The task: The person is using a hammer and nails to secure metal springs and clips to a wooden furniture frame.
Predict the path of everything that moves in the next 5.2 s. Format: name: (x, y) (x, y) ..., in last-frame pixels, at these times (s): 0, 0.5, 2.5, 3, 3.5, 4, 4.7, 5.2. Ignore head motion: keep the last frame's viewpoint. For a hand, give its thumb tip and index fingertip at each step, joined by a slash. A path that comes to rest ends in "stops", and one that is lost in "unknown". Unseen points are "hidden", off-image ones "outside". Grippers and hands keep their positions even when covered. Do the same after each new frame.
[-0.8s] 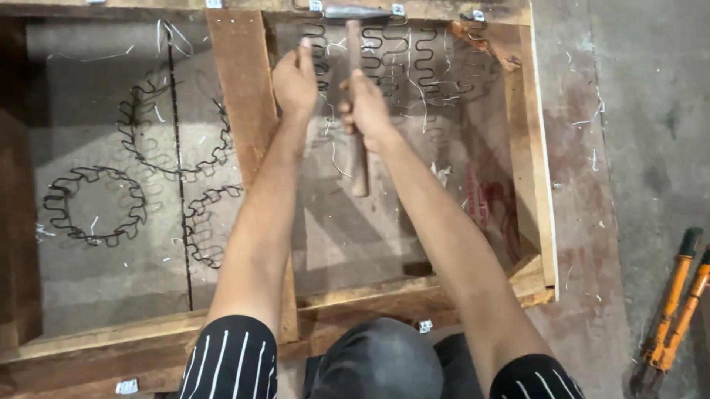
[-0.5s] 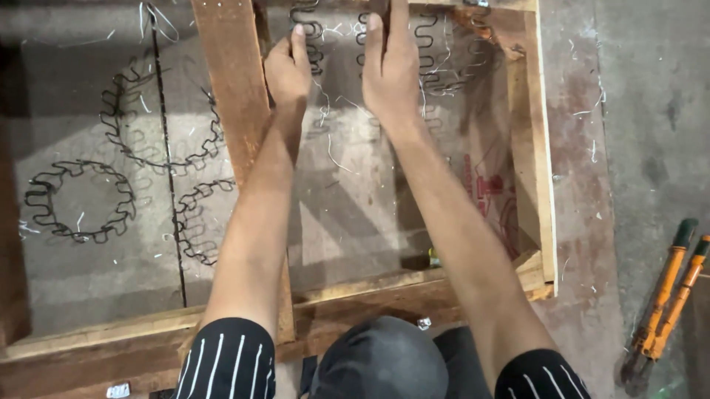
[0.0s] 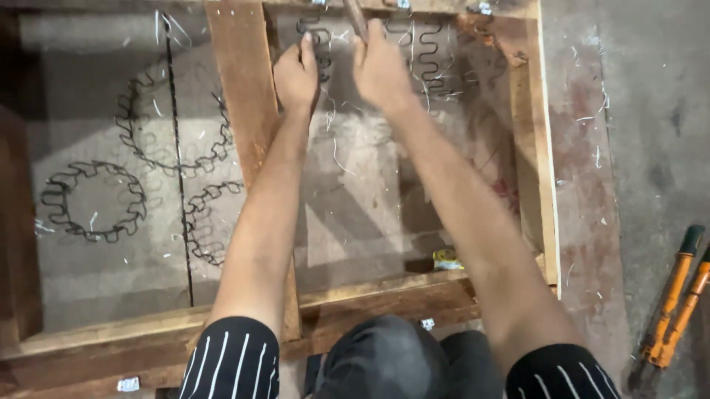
hammer with wooden handle: (361, 28) (357, 51) (359, 30) (399, 10) (375, 6) (369, 64) (393, 62) (385, 54)
left hand: (307, 35)/(311, 53) (303, 49)/(300, 56) unknown
right hand: (365, 24)/(376, 11) (348, 66)/(358, 69) (358, 31)/(363, 42) outside/(383, 3) (375, 6)/(379, 9) (362, 83)/(366, 91) (368, 63)/(369, 74) (386, 79)/(385, 89)

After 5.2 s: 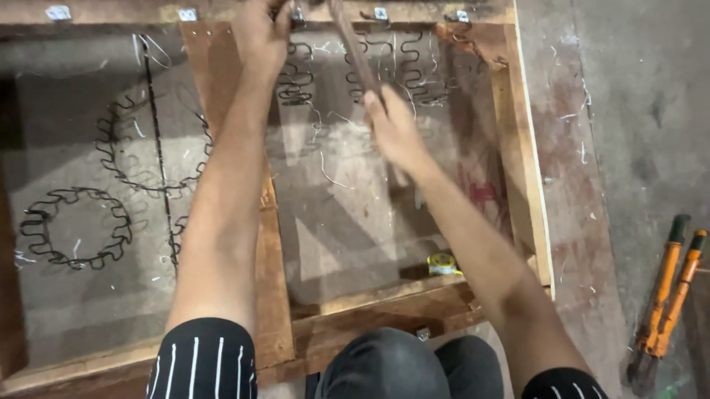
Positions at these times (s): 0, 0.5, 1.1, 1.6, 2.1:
hammer with wooden handle: (364, 72) (351, 62) (369, 53) (366, 35) (353, 52)
left hand: (288, 3)/outside (292, 3)/(278, 1) (292, 42)/(290, 43) (299, 49)/(301, 57) (295, 53)/(297, 63)
right hand: (366, 95)/(366, 104) (354, 72)/(361, 87) (367, 66)/(367, 80) (373, 44)/(370, 58) (349, 68)/(350, 78)

